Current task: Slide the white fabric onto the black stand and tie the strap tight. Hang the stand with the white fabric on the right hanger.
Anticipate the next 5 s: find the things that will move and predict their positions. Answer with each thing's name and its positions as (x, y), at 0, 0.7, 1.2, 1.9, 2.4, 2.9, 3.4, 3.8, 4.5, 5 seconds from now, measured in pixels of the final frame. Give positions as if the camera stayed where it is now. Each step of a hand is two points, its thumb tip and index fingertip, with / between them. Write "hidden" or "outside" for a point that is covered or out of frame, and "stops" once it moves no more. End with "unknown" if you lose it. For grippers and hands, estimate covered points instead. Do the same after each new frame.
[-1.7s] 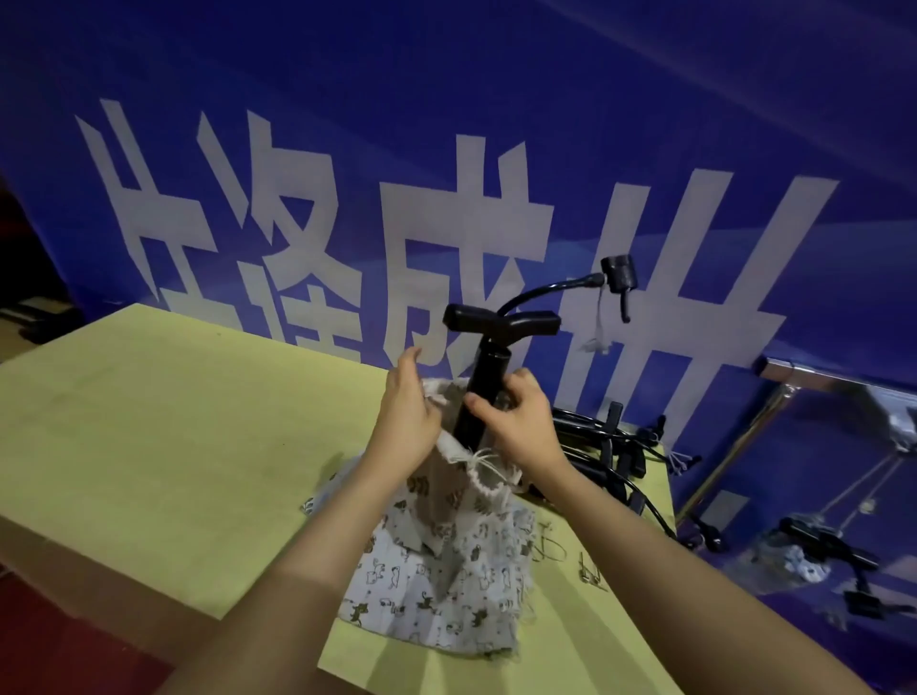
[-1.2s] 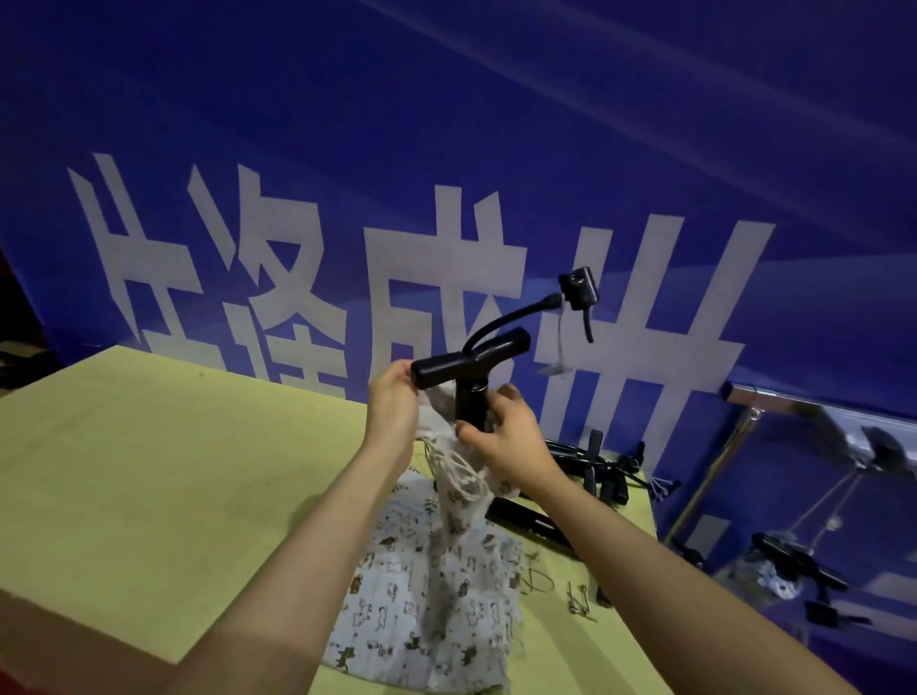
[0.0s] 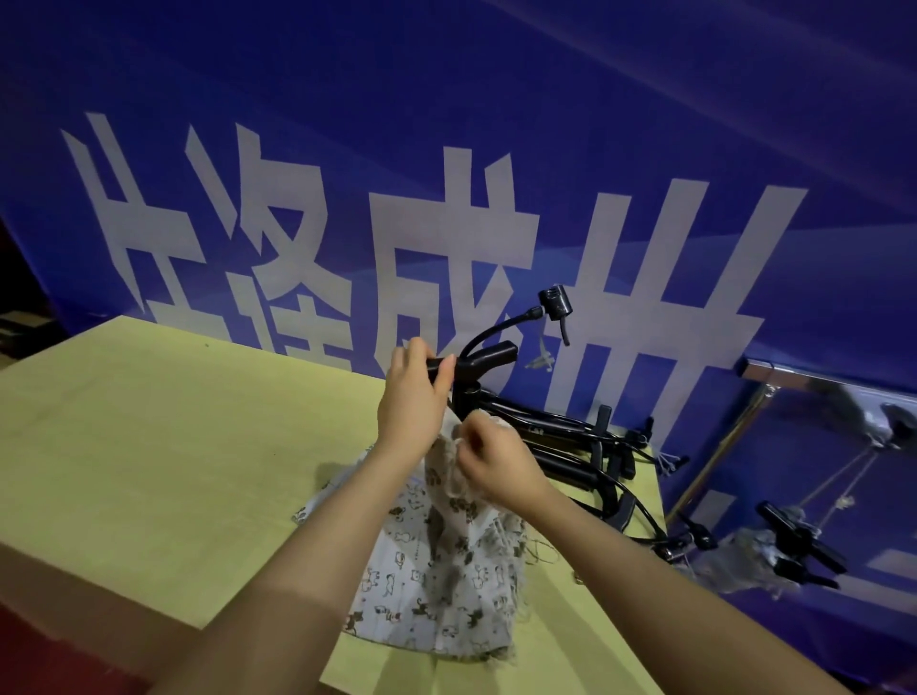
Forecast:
black hand air pump: (461, 390) (500, 360) (498, 347) (500, 300) (671, 321) (785, 444) (880, 621) (879, 601) (814, 560) (832, 545)
white patterned drawstring bag: (461, 516) (488, 466) (486, 463) (495, 477) (671, 523) (828, 640) outside (873, 662) (795, 615) (779, 575)
left hand: (448, 352)/(432, 360) (471, 380)/(484, 363) (523, 376)/(498, 376) (533, 335)/(527, 325) (768, 374)/(748, 355) outside outside outside (910, 469)/outside (908, 480)/(906, 479)
right hand: (458, 437)/(458, 440) (520, 263)/(527, 280) (532, 192)/(538, 234) (652, 142)/(640, 211) outside outside outside outside outside outside

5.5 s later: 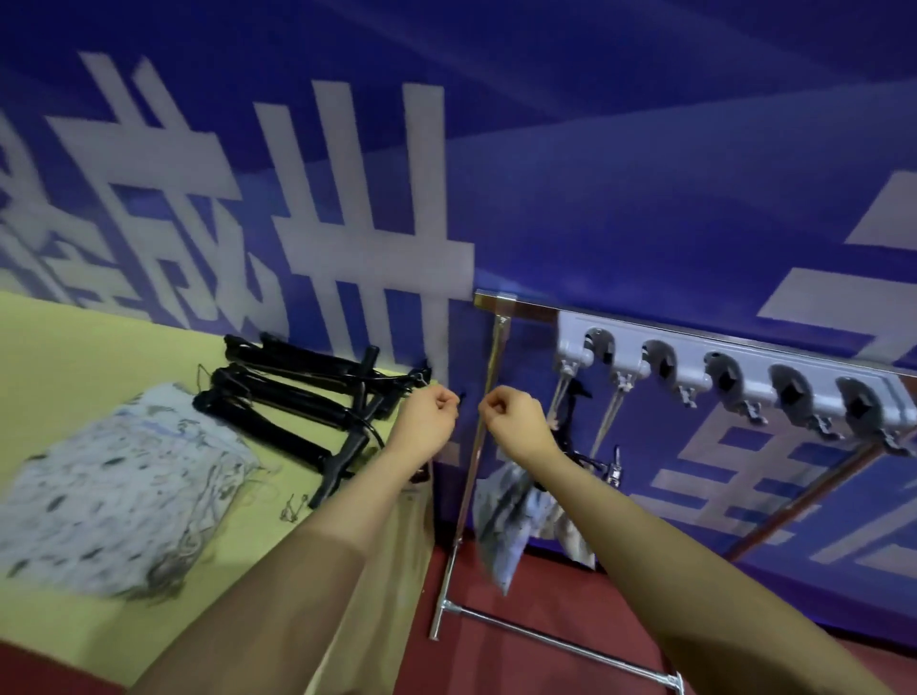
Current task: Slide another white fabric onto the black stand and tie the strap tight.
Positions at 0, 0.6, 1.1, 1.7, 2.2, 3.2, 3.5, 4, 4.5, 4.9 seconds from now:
white patterned drawstring bag: (129, 502) (129, 502) (123, 504) (103, 491) (108, 483) (142, 489) (166, 507) (169, 495) (213, 495) (222, 499)
small metal inflation needle: (290, 509) (290, 509) (290, 509) (290, 509) (290, 509) (288, 499) (199, 444) hidden hidden hidden
left hand: (445, 409)/(461, 410) (193, 453)/(199, 458) (184, 499)/(197, 493) (149, 445)/(154, 446) (136, 436)/(171, 407) (167, 480)/(215, 420) (150, 448)/(199, 389) (138, 432)/(174, 378) (179, 413)/(202, 390) (183, 413)/(207, 393)
right hand: (485, 408)/(482, 416) (256, 449)/(243, 457) (220, 485)/(221, 468) (166, 466)/(182, 450) (202, 418)/(200, 424) (285, 490)/(279, 494) (201, 442)/(204, 445) (183, 417)/(184, 410) (266, 438)/(283, 416) (261, 440)/(286, 424)

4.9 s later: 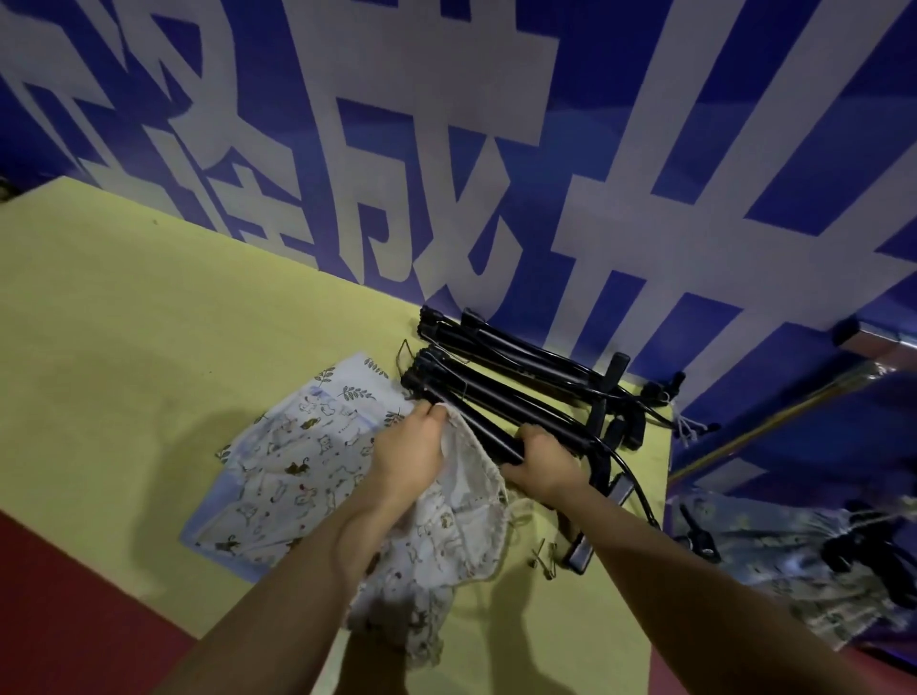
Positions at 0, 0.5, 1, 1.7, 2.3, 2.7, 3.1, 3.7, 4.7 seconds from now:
black hand air pump: (494, 438) (496, 408) (553, 445) (497, 500) (501, 421) (451, 383) (424, 373) (412, 438) (357, 463)
white patterned drawstring bag: (437, 516) (422, 523) (415, 507) (412, 543) (421, 537) (410, 515) (408, 499) (383, 536) (404, 520)
left hand: (424, 428)/(441, 400) (412, 420)/(425, 402) (432, 405)/(435, 367) (454, 481)/(488, 414) (457, 472)/(424, 441) (443, 415)/(401, 392) (416, 413)/(386, 388) (369, 376)/(362, 337) (404, 368)/(392, 325)
right hand: (498, 464)/(516, 442) (495, 439)/(511, 409) (546, 469)/(542, 419) (510, 481)/(508, 444) (507, 478)/(524, 462) (479, 445)/(477, 455) (456, 358)/(458, 338) (400, 412)/(436, 364) (487, 404)/(483, 409)

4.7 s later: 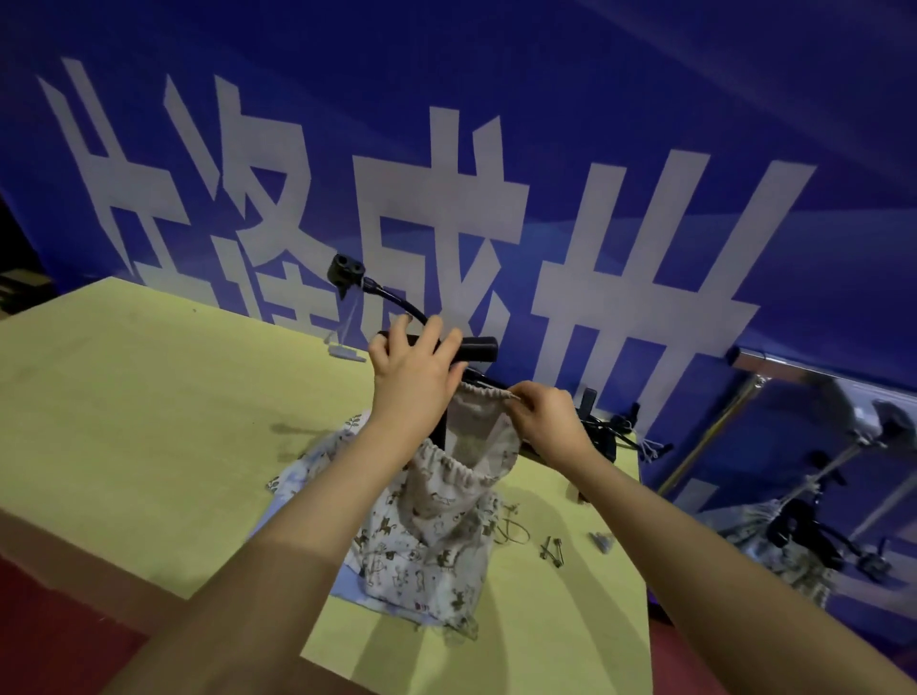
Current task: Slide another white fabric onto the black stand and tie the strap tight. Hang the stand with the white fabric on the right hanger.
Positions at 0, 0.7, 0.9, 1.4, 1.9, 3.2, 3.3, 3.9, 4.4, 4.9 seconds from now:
black hand air pump: (441, 408) (488, 343) (482, 334) (427, 339) (427, 342) (461, 385) (466, 401) (618, 569) outside outside
white patterned drawstring bag: (451, 487) (479, 445) (472, 435) (461, 449) (475, 453) (502, 478) (500, 483) (733, 549) outside outside
left hand: (452, 370)/(445, 341) (491, 342)/(490, 315) (481, 333)/(484, 301) (499, 331)/(489, 302) (519, 340)/(514, 339) (536, 372)/(532, 346) (533, 372)/(533, 343) (765, 416)/(686, 381) outside outside
right hand: (507, 395)/(503, 402) (544, 315)/(529, 316) (549, 272)/(532, 271) (529, 233)/(533, 260) (532, 234)/(555, 257) (634, 257)/(633, 300) (641, 254)/(640, 298) outside outside outside

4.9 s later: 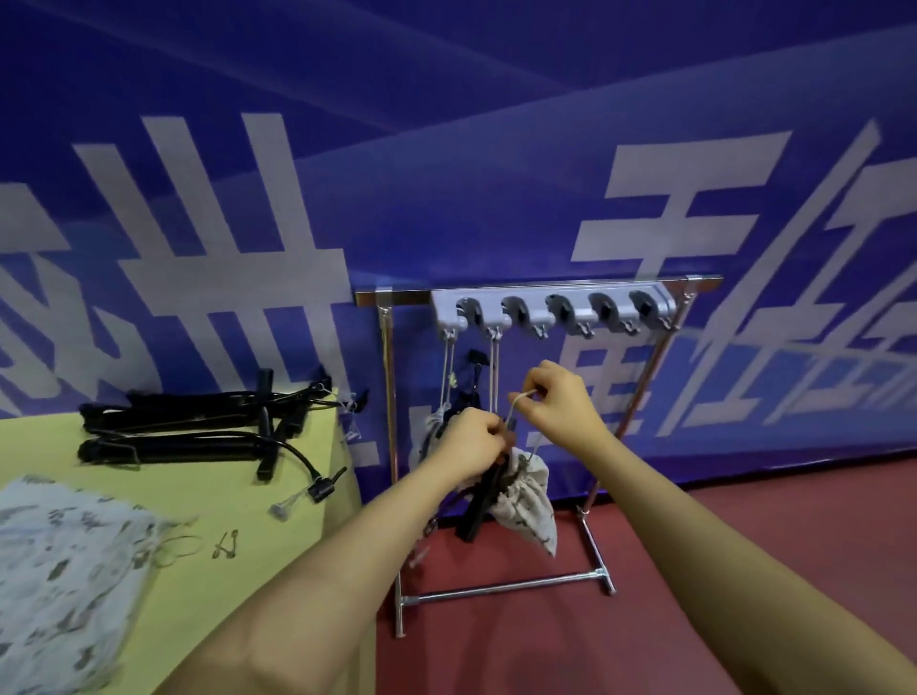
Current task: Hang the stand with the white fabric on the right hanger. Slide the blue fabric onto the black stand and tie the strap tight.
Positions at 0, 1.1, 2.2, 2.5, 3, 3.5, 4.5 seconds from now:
black hand air pump: (484, 494) (513, 438) stops
white patterned drawstring bag: (523, 502) (528, 442) (509, 459) stops
white patterned drawstring bag: (64, 580) (64, 580) (64, 580) (64, 580) (80, 625) (67, 638) (123, 581)
left hand: (504, 440)/(508, 455) (532, 355)/(537, 366) (269, 430)/(282, 434) (145, 499)/(158, 501) (120, 572)/(112, 573) (27, 512)/(31, 503) (80, 538)/(124, 509)
right hand: (515, 395)/(535, 403) (549, 343)/(547, 351) (323, 418)/(320, 422) (211, 469)/(200, 473) (152, 537)/(136, 523) (121, 477)/(124, 492) (217, 545)/(222, 535)

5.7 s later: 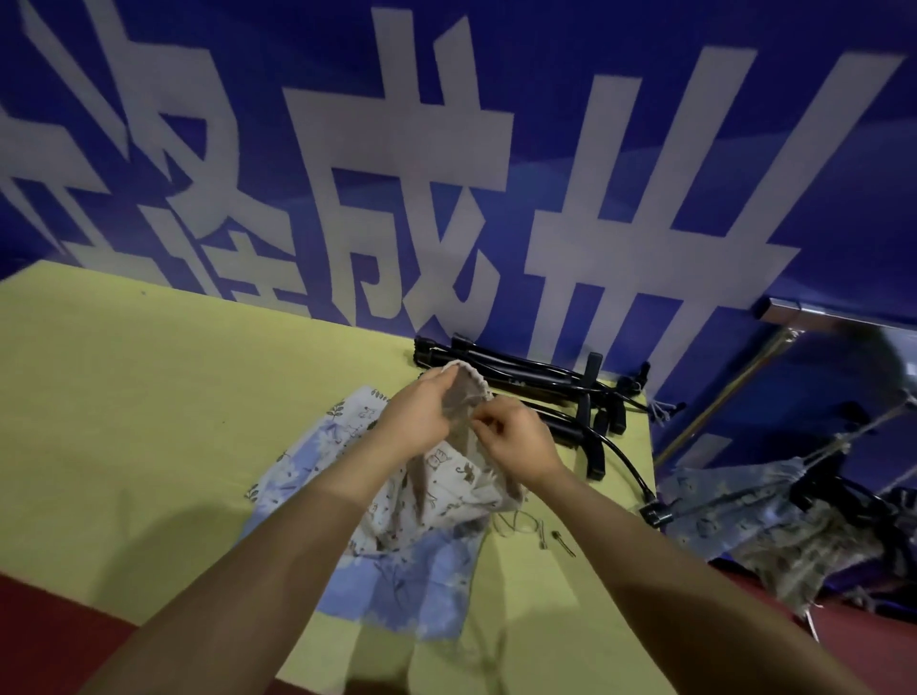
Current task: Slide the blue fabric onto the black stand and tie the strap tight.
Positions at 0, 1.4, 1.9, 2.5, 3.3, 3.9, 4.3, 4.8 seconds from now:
black hand air pump: (545, 423) (506, 369) (540, 412) (543, 459) (508, 356) (460, 351) (441, 352) (442, 369)
white patterned drawstring bag: (437, 487) (448, 482) (444, 487) (444, 500) (450, 473) (432, 440) (434, 461) (416, 484)
left hand: (454, 416)/(463, 363) (451, 397)/(459, 379) (446, 425)/(448, 394) (472, 455)/(498, 379) (496, 383)/(466, 371) (452, 388)/(431, 372) (444, 379)/(419, 341) (449, 356)/(463, 322)
right hand: (472, 419)/(467, 422) (515, 403)/(535, 372) (565, 448)/(575, 418) (562, 486)/(571, 452) (505, 443)/(519, 442) (488, 379)/(489, 371) (434, 359)/(443, 341) (397, 397)/(414, 384)

